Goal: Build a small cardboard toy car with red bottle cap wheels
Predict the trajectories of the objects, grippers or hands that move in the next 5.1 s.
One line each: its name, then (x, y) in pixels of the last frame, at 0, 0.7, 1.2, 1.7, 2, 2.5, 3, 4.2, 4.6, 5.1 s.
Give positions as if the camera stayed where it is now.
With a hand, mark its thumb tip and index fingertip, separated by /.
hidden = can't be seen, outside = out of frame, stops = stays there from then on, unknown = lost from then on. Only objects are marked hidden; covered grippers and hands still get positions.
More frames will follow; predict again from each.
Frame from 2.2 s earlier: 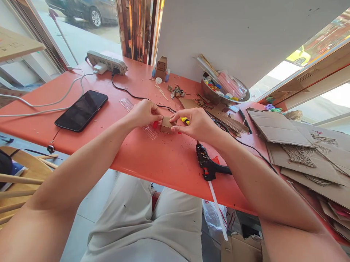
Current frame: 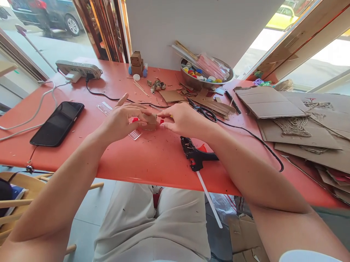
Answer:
right hand: (158, 125)/(156, 125) (164, 125)/(160, 125) (166, 127)/(162, 130) (165, 127)/(159, 130) (165, 128)/(156, 129) (168, 125)/(156, 121) (162, 118)/(155, 118) (166, 121)/(157, 116) (167, 122)/(156, 117) (162, 101)/(164, 101)

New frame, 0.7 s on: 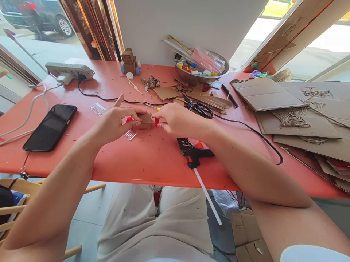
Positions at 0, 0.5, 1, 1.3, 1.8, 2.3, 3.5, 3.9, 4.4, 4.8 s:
right hand: (160, 123)/(156, 124) (162, 126)/(158, 129) (161, 125)/(155, 128) (161, 126)/(153, 128) (164, 123)/(152, 120) (157, 116)/(150, 117) (161, 119)/(152, 114) (163, 120)/(151, 116) (156, 99)/(158, 99) (163, 97)/(156, 98)

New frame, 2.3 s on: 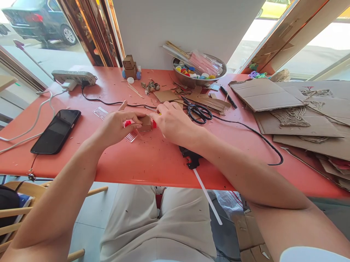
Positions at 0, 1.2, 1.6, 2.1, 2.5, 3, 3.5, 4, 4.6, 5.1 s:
cardboard toy car with red wheels: (144, 124) (143, 123) (144, 123) (143, 124) (143, 124) (142, 123) (144, 124) (146, 125) (145, 122) (148, 113)
left hand: (136, 123)/(138, 129) (136, 123)/(137, 129) (136, 123)/(137, 129) (138, 123)/(136, 128) (138, 123)/(136, 127) (139, 123)/(138, 129) (142, 124)/(141, 127) (139, 125)/(141, 129) (141, 131)/(140, 122) (139, 118)/(145, 108)
right hand: (157, 119)/(151, 119) (161, 121)/(152, 117) (162, 122)/(151, 119) (155, 102)/(158, 102) (162, 100)/(156, 102) (147, 123)/(145, 122) (150, 124)/(144, 130) (151, 125)/(145, 131) (149, 121)/(146, 116) (146, 126)/(142, 103)

